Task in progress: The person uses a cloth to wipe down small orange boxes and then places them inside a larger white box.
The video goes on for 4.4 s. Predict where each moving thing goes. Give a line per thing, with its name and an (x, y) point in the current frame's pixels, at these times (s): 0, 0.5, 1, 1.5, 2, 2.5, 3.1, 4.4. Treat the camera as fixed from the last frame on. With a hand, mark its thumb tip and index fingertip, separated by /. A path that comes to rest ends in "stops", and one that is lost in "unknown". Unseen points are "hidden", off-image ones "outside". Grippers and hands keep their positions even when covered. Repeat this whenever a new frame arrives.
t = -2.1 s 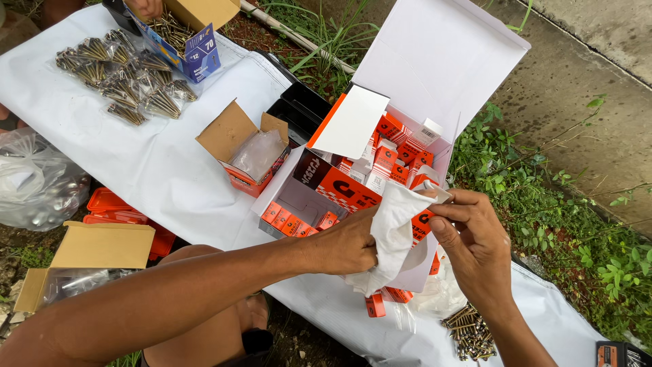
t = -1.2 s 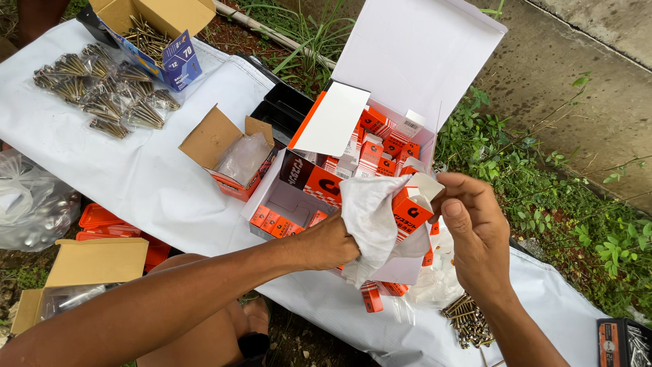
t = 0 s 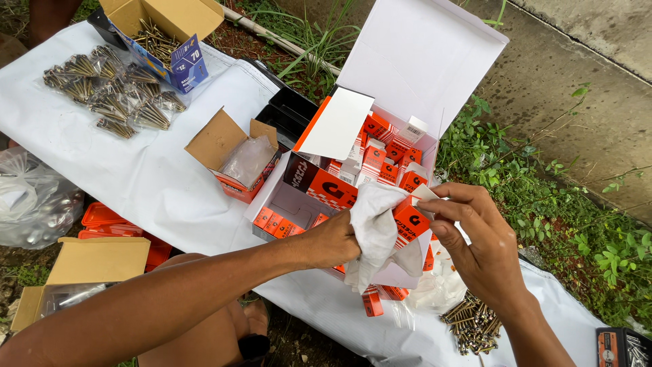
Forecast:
white cloth: (375, 228) (374, 228) (373, 232) (373, 231) (371, 230) (373, 227) (360, 187) (347, 166)
small orange box: (410, 218) (408, 218) (410, 225) (408, 222) (406, 221) (407, 220) (397, 181) (407, 165)
left hand: (368, 245)/(403, 209) (370, 242)/(365, 246) (382, 247)/(386, 242) (384, 244)/(408, 218) (374, 242)/(387, 239) (373, 244)/(391, 240) (365, 198)/(374, 195) (352, 174)/(353, 122)
right hand: (440, 229)/(426, 210) (432, 228)/(445, 202) (432, 230)/(440, 213) (425, 230)/(427, 224) (422, 234)/(421, 222) (413, 234)/(415, 220) (405, 197)/(411, 174) (439, 160)/(444, 134)

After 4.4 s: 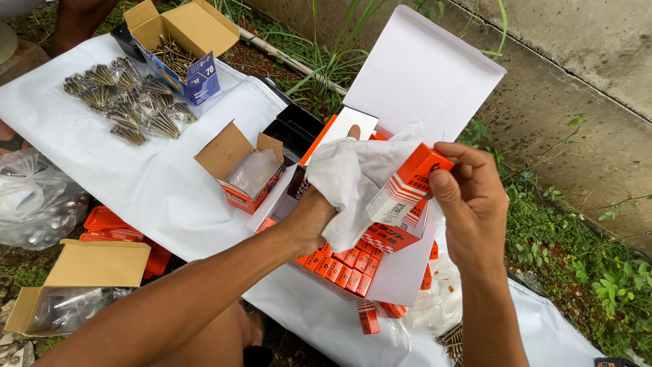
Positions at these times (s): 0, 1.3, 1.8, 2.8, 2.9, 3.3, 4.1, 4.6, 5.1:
white cloth: (351, 181) (360, 190) (365, 194) (302, 148) (286, 146) (287, 194) (304, 220) (307, 220) (304, 229)
small orange box: (410, 183) (395, 180) (432, 163) (364, 193) (341, 210) (307, 226) hidden hidden hidden
left hand: (356, 189)/(359, 140) (384, 192)/(396, 150) (378, 197)/(377, 138) (305, 165)/(315, 135) (281, 155)/(295, 136) (260, 211)/(277, 215) (289, 235)/(295, 239) (292, 229)/(296, 235) (290, 234)/(290, 240)
right hand: (439, 179)/(445, 156) (359, 221)/(415, 161) (412, 199)/(465, 152) (377, 200)/(383, 189) (351, 220)/(352, 202) (311, 245)/(312, 221) (300, 256)/(318, 231) (302, 266)/(320, 225) (315, 258)/(317, 224)

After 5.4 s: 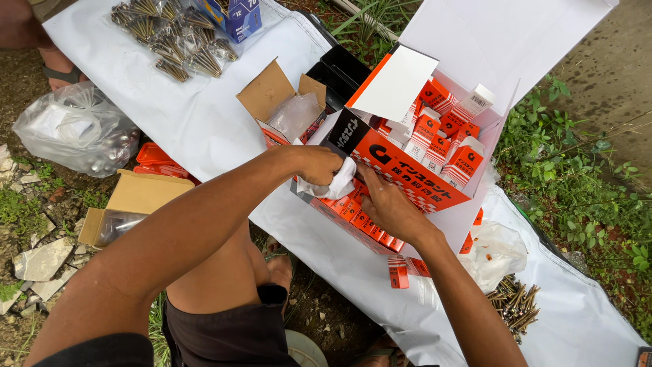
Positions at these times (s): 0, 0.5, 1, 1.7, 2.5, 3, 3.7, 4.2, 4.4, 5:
white cloth: (340, 179) (346, 177) (343, 178) (330, 175) (360, 156) (336, 98) (355, 109) (383, 140) (420, 165) (421, 117)
white glue bottle: hidden hidden hidden hidden hidden hidden hidden (514, 247) (540, 239) (507, 183)
left hand: (325, 183)/(324, 190) (344, 193)/(331, 194) (334, 185)/(328, 192) (322, 170)/(322, 178) (329, 142)/(369, 140) (327, 52)/(341, 45) (365, 93)/(381, 105) (377, 115)/(393, 126) (410, 128)/(426, 137) (441, 134)/(456, 137)
right hand: (364, 203)/(356, 170) (365, 197)/(357, 166) (374, 198)/(356, 169) (414, 180)/(393, 170) (473, 96)/(474, 76) (504, 263)/(494, 264) (473, 273)/(473, 263) (524, 250)/(530, 245) (571, 257)/(588, 239) (440, 169)/(458, 156)

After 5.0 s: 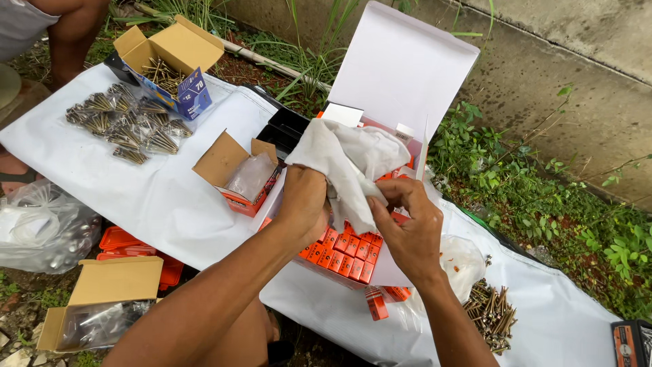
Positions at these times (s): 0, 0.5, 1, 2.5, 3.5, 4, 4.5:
white cloth: (346, 163) (380, 178) (372, 190) (353, 201) (359, 209) (357, 219) (353, 196)
white glue bottle: (433, 202) (396, 165) (405, 185) (387, 185) (392, 196) (396, 198) (400, 187)
left hand: (365, 174)/(379, 174) (389, 196)/(402, 193) (379, 182)/(390, 182) (365, 222)/(370, 213) (365, 224)/(380, 202) (354, 217)/(360, 223) (353, 215)/(366, 196)
right hand: (374, 202)/(385, 189) (396, 194)/(405, 187) (413, 189)/(414, 178) (391, 193)/(393, 183) (386, 197)/(401, 204) (403, 194)/(397, 200) (394, 200)/(395, 198)

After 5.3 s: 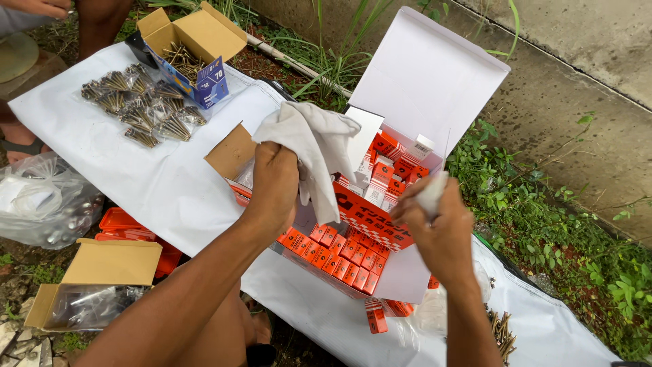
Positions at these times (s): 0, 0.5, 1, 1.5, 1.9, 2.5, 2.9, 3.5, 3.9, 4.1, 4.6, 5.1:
white cloth: (311, 148) (389, 222) (380, 222) (384, 219) (386, 189) (374, 185) (384, 202) (370, 202) (382, 214) (379, 212) stops
small orange box: (413, 157) (413, 157) (408, 152) (433, 146) (424, 137) (420, 167) (422, 198) (404, 197) (415, 208) (412, 201) stops
white glue bottle: (432, 194) (417, 128) (414, 136) (482, 130) (497, 168) (459, 184) (490, 220) (452, 213) (452, 209) (443, 200) (443, 195) (438, 197)
left hand: (314, 178)/(330, 184) (379, 234)/(383, 236) (367, 238)/(367, 242) (373, 230)/(371, 234) (374, 185)/(390, 185) (387, 201)/(401, 161) (393, 221)/(409, 181) (381, 218)/(392, 181) (395, 236)/(404, 198) (391, 230)/(399, 192) stops
right hand: (410, 213)/(411, 201) (425, 143)/(423, 131) (420, 155)/(419, 140) (465, 142)/(476, 133) (471, 162)/(472, 154) (441, 191)/(435, 188) (501, 233)/(472, 204) (440, 220)/(457, 206) (442, 216)/(456, 205) (443, 212)/(459, 199) (458, 200)/(461, 203) (444, 209)/(456, 188)

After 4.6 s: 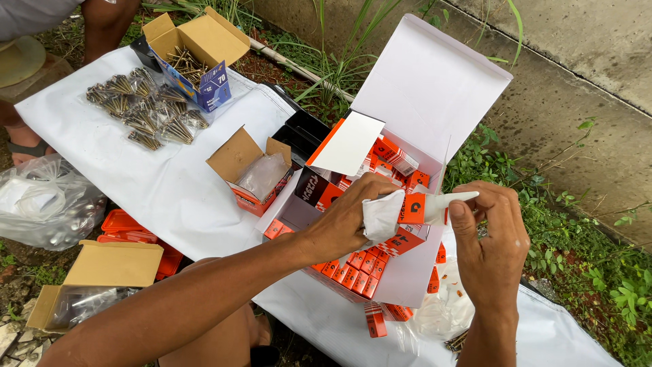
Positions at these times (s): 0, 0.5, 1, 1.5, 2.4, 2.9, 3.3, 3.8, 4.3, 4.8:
white cloth: (381, 216) (380, 216) (377, 212) (376, 220) (382, 232) (382, 233) (384, 240) (379, 239) (379, 244) (378, 236)
small orange box: (414, 209) (413, 205) (409, 201) (407, 193) (407, 207) (409, 213) (410, 215) (404, 218) (404, 226) (402, 217)
left hand: (388, 236)/(401, 200) (393, 235)/(402, 199) (388, 232)/(399, 196) (388, 235)/(407, 176) (389, 236)/(411, 192) (392, 254)/(405, 193) (394, 256)/(421, 195) (391, 253)/(424, 196) (381, 261)/(419, 211) (388, 254)/(404, 208)
right hand: (459, 206)/(462, 209) (446, 215)/(457, 195) (427, 220)/(427, 201) (427, 210)/(420, 188) (427, 216)/(434, 206) (434, 219)/(440, 203) (430, 218)/(429, 208) (420, 215)/(427, 211) (406, 224)/(419, 218) (410, 227)/(420, 215)

